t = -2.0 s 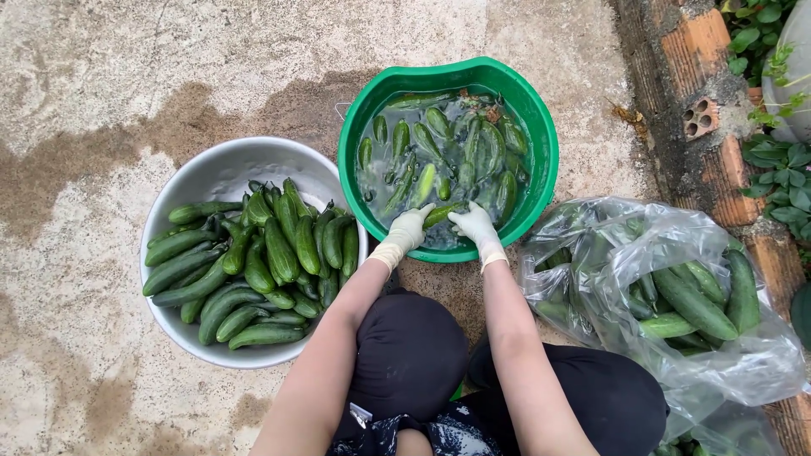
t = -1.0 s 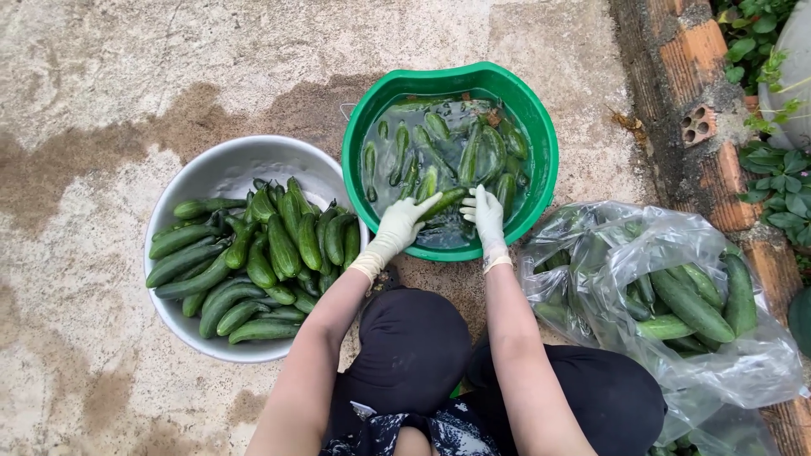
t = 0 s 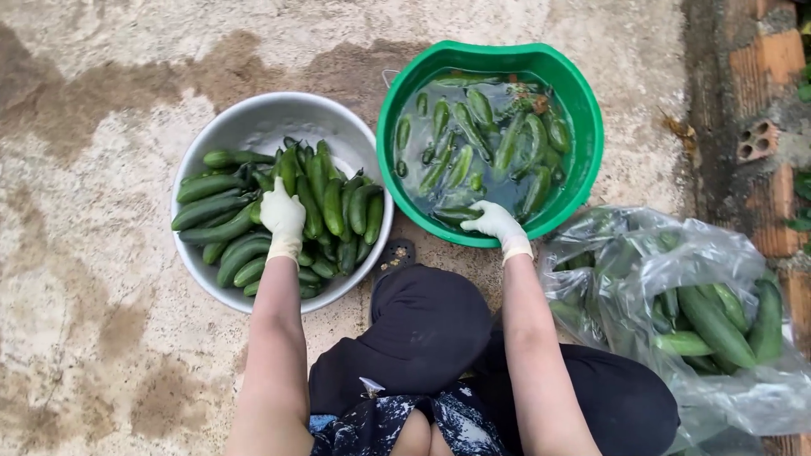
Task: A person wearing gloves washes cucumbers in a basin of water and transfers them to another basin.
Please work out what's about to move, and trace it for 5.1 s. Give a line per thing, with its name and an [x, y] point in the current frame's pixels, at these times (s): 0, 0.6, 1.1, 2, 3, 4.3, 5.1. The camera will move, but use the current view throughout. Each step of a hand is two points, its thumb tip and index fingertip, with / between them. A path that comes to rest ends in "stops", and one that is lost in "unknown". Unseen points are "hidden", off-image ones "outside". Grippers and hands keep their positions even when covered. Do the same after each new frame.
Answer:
dark green cucumber: [457, 215] [462, 197] [463, 190] [463, 200] [464, 200] [468, 196] [476, 193]
left hand: [297, 197]/[278, 179] [444, 201]/[457, 166] [456, 204]/[456, 185] [446, 206]/[452, 189] [447, 212]/[469, 187] [452, 209]/[469, 179] [469, 209]/[472, 183]
right hand: [459, 225]/[469, 210] [472, 183]/[471, 200] [486, 185]/[490, 178] [483, 188]/[484, 197] [476, 187]/[481, 195] [476, 183]/[484, 190] [497, 169]/[501, 181]

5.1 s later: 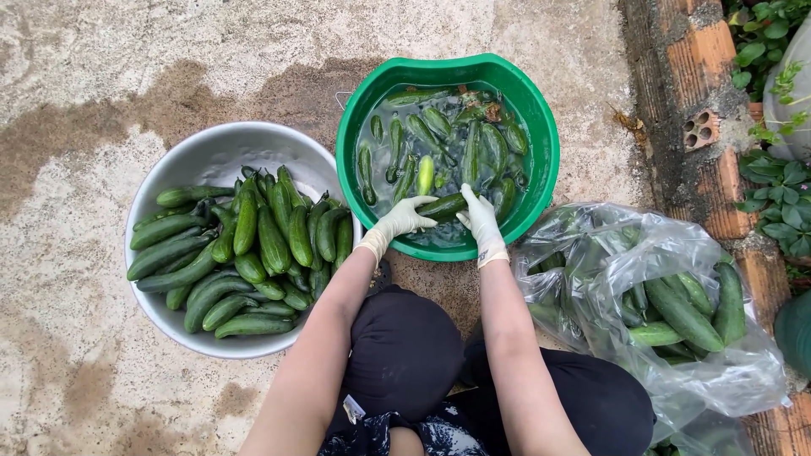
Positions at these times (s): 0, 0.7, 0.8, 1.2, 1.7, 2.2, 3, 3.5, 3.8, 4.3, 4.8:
left hand: [439, 224]/[439, 197] [429, 204]/[430, 214] [428, 199]/[426, 215] [444, 221]/[437, 209] [439, 218]/[434, 215] [435, 227]/[430, 208] [438, 206]/[434, 204] [439, 223]/[433, 202] [436, 225]/[432, 200] [444, 220]/[445, 198] [424, 225]/[443, 196]
right hand: [460, 182]/[467, 192] [446, 197]/[469, 197] [446, 195]/[463, 193] [457, 189]/[459, 199] [435, 206]/[466, 202] [463, 195]/[471, 198] [456, 192]/[466, 196] [436, 203]/[463, 192] [436, 208]/[458, 200] [456, 190]/[466, 197] [457, 197]/[458, 195]

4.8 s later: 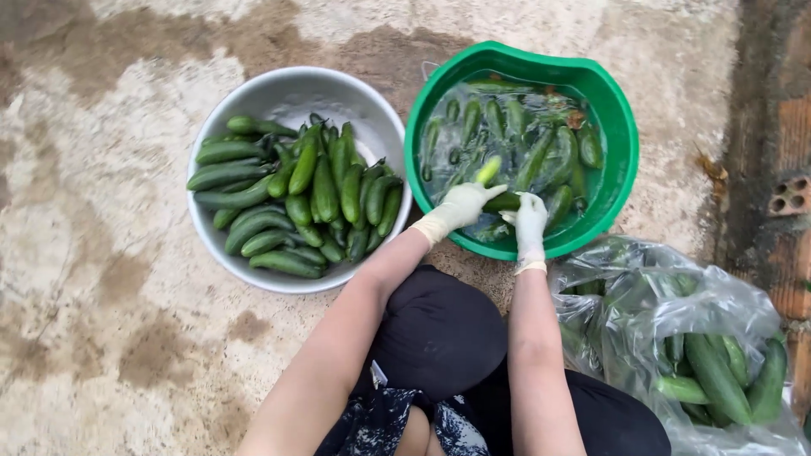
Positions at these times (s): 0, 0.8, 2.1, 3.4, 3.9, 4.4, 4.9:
dark green cucumber: [501, 201] [493, 211] [285, 154] [299, 141] stops
left hand: [479, 210]/[506, 187] [483, 224]/[488, 205] [286, 169]/[272, 154] [515, 206]/[498, 197] [509, 197]/[507, 203] [514, 197]/[508, 189] [496, 208]/[492, 208]
right hand: [518, 192]/[519, 191] [510, 199]/[514, 207] [480, 239]/[495, 234] [491, 215]/[515, 199] [516, 192]/[535, 202] [564, 188]/[551, 183] [514, 197]/[526, 206]

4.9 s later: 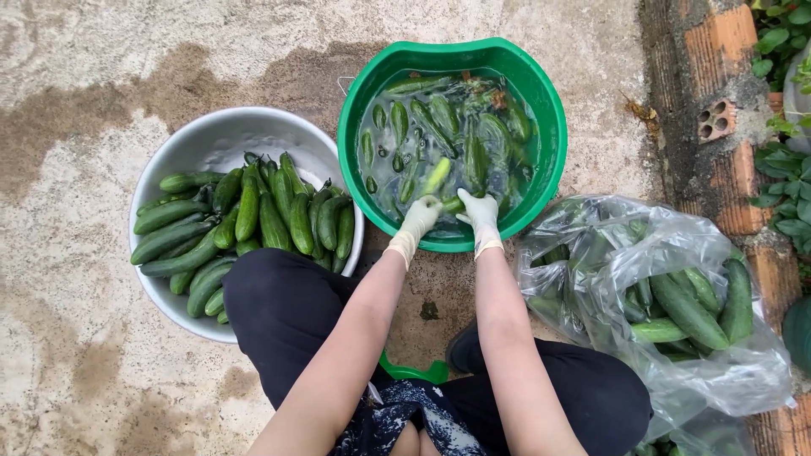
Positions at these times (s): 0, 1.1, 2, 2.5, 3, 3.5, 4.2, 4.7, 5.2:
medium green cucumber: [451, 205] [445, 203] [448, 194] [443, 204] [449, 191] [444, 205] [448, 189] [378, 163] [246, 210]
left hand: [444, 203]/[441, 203] [448, 191]/[449, 207] [450, 195]/[444, 190] [446, 217]/[437, 200] [450, 180]/[447, 187] [455, 217]/[443, 200] [448, 203]/[439, 183] [387, 180]/[371, 157] [265, 213]/[241, 208]
right hand: [457, 188]/[473, 193] [457, 178]/[468, 189] [461, 166]/[463, 169] [450, 188]/[466, 195] [465, 161]/[466, 162] [449, 186]/[468, 191] [467, 165]/[464, 174] [470, 174]/[466, 175] [456, 182]/[463, 179]

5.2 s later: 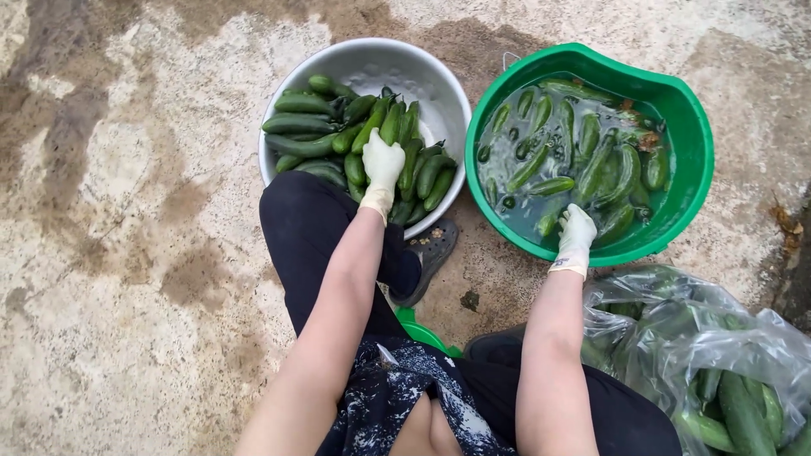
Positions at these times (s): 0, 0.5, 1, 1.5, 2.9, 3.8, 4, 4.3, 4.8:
medium green cucumber: [390, 128] [367, 61] [383, 204] [369, 211] hidden hidden hidden hidden hidden
slender green cucumber: [550, 222] [550, 223] [555, 215] [561, 205] [556, 194] [551, 204] [548, 205] [537, 216] [556, 197]
left hand: [395, 141]/[376, 128] [355, 84]/[381, 47] [362, 219]/[375, 192] [452, 121]/[447, 107] [546, 209]/[543, 197] [550, 213]/[562, 195] [550, 214]/[555, 197] [534, 229]/[547, 206] [551, 203]/[546, 197]
right hand: [567, 201]/[573, 203] [540, 214]/[562, 219] [546, 207]/[551, 216] [546, 205]/[556, 204] [550, 182]/[566, 187] [568, 179]/[571, 189] [569, 187]/[563, 200] [554, 200]/[568, 215] [579, 178]/[582, 181]

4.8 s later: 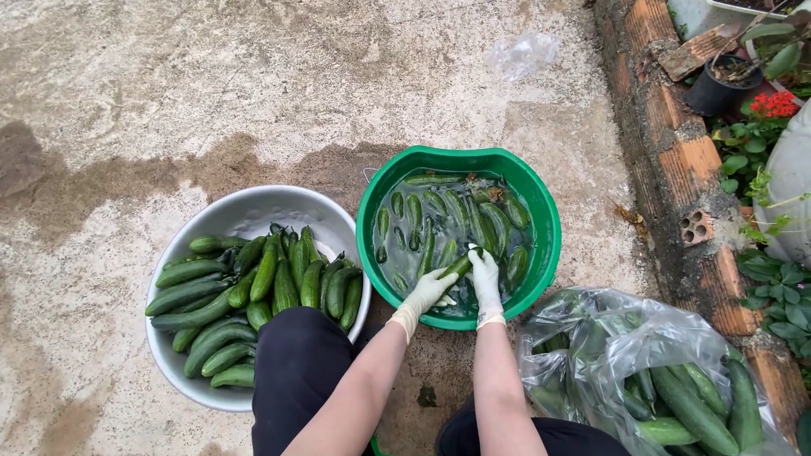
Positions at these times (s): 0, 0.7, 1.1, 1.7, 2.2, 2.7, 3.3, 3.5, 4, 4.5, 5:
slender green cucumber: [459, 267] [457, 278] [455, 273] [457, 271] [454, 285] [457, 266] [452, 283] [460, 275] [464, 274] [456, 282] [463, 273]
left hand: [458, 273]/[452, 268] [454, 294]/[454, 268] [452, 264]/[450, 271] [456, 266]/[450, 268] [457, 300]/[454, 274] [459, 288]/[452, 260] [456, 290]/[452, 272] [460, 283]/[457, 269] [460, 294]/[466, 261] [457, 288]/[458, 271] [462, 276]/[463, 259]
right hand: [468, 245]/[473, 245] [460, 257]/[477, 260] [478, 243]/[475, 246] [460, 251]/[471, 245] [449, 269]/[465, 272] [471, 245]/[468, 254] [448, 267]/[465, 275] [449, 260]/[483, 255] [484, 253]/[482, 258] [460, 266]/[477, 269] [488, 242]/[477, 245]

